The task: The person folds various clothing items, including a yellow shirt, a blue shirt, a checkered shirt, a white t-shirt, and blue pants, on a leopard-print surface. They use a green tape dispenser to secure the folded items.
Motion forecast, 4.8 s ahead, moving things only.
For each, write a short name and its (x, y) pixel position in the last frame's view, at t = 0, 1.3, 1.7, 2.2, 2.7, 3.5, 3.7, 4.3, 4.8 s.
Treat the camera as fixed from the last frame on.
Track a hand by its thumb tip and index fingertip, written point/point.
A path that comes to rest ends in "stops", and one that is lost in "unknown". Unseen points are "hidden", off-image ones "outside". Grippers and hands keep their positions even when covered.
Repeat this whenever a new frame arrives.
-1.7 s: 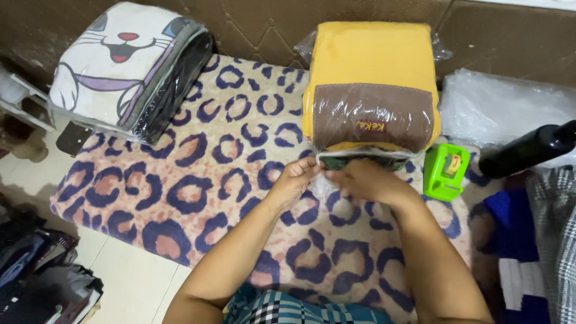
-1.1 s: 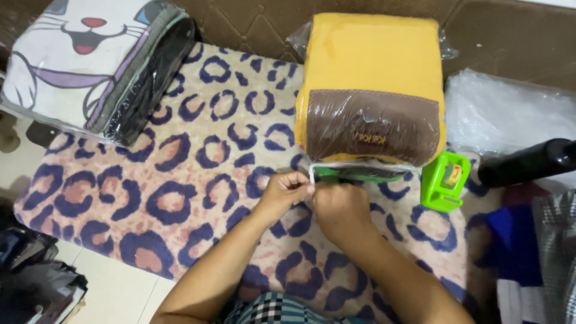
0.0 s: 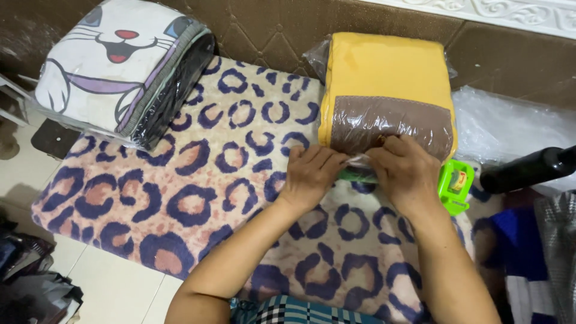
left hand: (346, 157)/(347, 157) (364, 162)/(359, 166) (366, 160)/(367, 170) (369, 164)/(362, 174) (368, 166)/(364, 176) (367, 172)/(364, 166) (369, 166)/(366, 163) (361, 170)/(353, 163) (362, 159)/(346, 167)
right hand: (364, 154)/(370, 161) (372, 162)/(380, 165) (379, 169)/(381, 160) (378, 187)/(375, 164) (379, 193)/(373, 171) (378, 177)/(380, 175) (376, 173)/(376, 166) (374, 173)/(376, 174) (372, 170)/(377, 178)

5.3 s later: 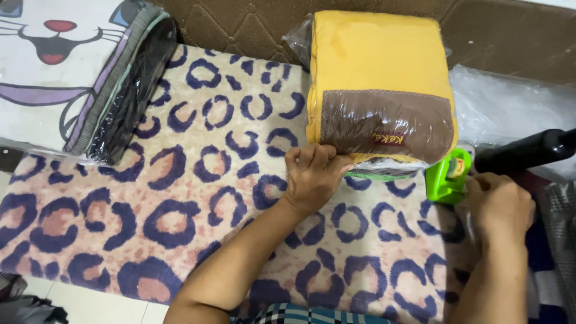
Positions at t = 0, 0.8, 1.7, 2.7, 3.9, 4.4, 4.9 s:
left hand: (352, 159)/(343, 154) (349, 159)/(342, 155) (348, 160)/(342, 155) (348, 158)/(342, 155) (352, 168)/(333, 171) (352, 173)/(336, 173) (355, 168)/(347, 175)
right hand: (469, 182)/(478, 177) (463, 189)/(462, 191) (460, 204)/(456, 205) (456, 204)/(451, 207) (364, 177)/(367, 163) (364, 177)/(368, 173) (363, 178)/(367, 174)

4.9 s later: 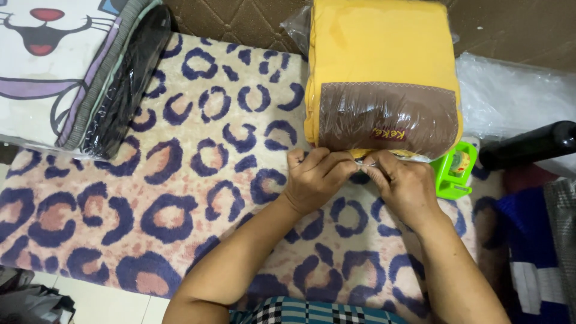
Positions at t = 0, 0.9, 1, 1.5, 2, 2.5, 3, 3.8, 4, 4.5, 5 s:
plastic-wrapped stack of folded clothes (yellow and blue sides): (383, 83) (384, 82) (384, 83) (384, 82) (386, 82) (384, 83) (384, 80) (385, 77) (375, 84) (368, 131) (368, 155)
left hand: (357, 159)/(350, 166) (354, 156)/(354, 161) (353, 156)/(354, 163) (352, 152)/(355, 161) (358, 150)/(348, 168) (360, 151)/(345, 165) (339, 158)/(329, 140) (300, 100)/(294, 88) (307, 103)/(312, 93) (290, 179)/(285, 111) (307, 174)/(311, 141)
right hand: (366, 170)/(370, 165) (367, 171)/(370, 165) (367, 171)/(370, 163) (367, 167)/(369, 161) (369, 163)/(366, 164) (368, 157)/(367, 162) (362, 154)/(360, 160) (428, 152)/(424, 134) (386, 173)/(397, 140) (429, 189)/(454, 126) (466, 200)/(474, 147)

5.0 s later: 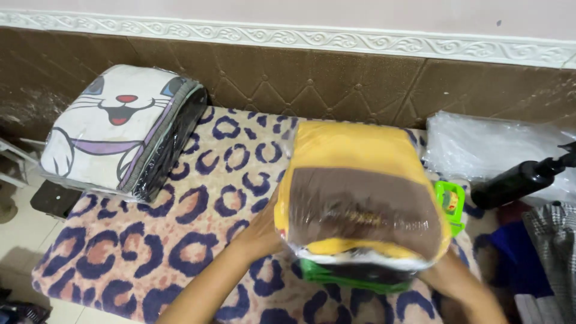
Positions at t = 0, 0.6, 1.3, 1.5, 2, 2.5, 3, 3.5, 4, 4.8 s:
plastic-wrapped stack of folded clothes (yellow and blue sides): (360, 205) (365, 177) (362, 145) (352, 137) (356, 147) (342, 164) (333, 156) (343, 157) (340, 154) (346, 161)
left hand: (308, 222)/(311, 194) (315, 242)/(293, 160) (331, 163)/(312, 163) (323, 135)/(306, 149) (280, 208)/(289, 198) (262, 196)/(264, 195) (267, 183)/(280, 176) (257, 165)/(277, 160) (257, 169)/(269, 161) (295, 209)/(282, 199)
right hand: (453, 243)/(452, 195) (396, 254)/(394, 215) (388, 172)/(394, 166) (383, 163)/(388, 154) (406, 221)/(408, 200) (428, 225)/(418, 220) (404, 148)/(402, 141) (413, 123)/(389, 130) (394, 120)/(379, 129) (422, 153)/(400, 144)

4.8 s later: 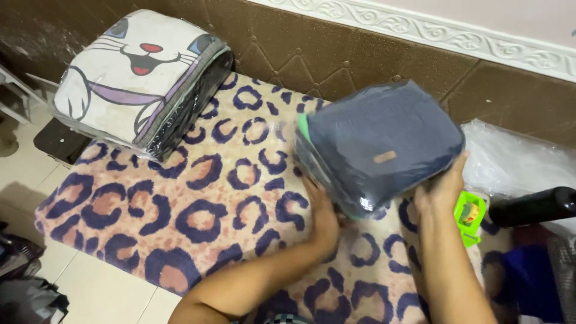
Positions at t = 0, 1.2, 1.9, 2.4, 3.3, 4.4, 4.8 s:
left hand: (319, 189)/(304, 175) (277, 160)/(278, 159) (429, 204)/(486, 229) (467, 198)/(458, 202) (438, 219)/(460, 208) (387, 228)/(387, 231) (396, 238)/(393, 234)
right hand: (467, 154)/(442, 140) (406, 255)/(403, 258) (428, 264)/(452, 249) (447, 253)/(447, 246) (395, 241)/(401, 248) (417, 245)/(422, 234) (409, 243)/(416, 241)

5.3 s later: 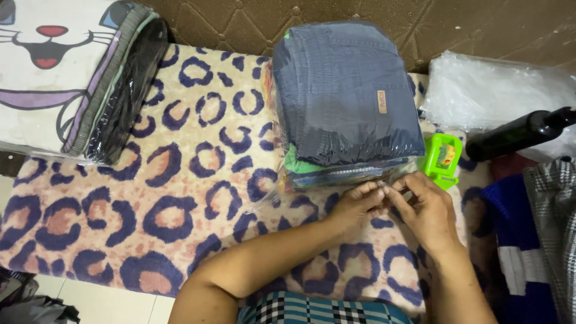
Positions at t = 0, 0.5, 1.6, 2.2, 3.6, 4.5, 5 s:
plastic-wrapped stack of folded clothes (yellow and blue sides): (347, 106) (347, 106) (345, 106) (347, 107) (329, 83) stops
left hand: (384, 192)/(386, 189) (378, 197)/(372, 196) (383, 181)/(394, 173) (401, 198)/(414, 194) (377, 137)/(371, 130) (374, 138)/(384, 122) (374, 138)/(380, 122)
right hand: (386, 193)/(396, 193) (389, 186)/(401, 178) (376, 188)/(395, 188) (377, 186)/(386, 192) (366, 173)/(369, 155) (460, 181)/(457, 183) (463, 191)/(458, 187)

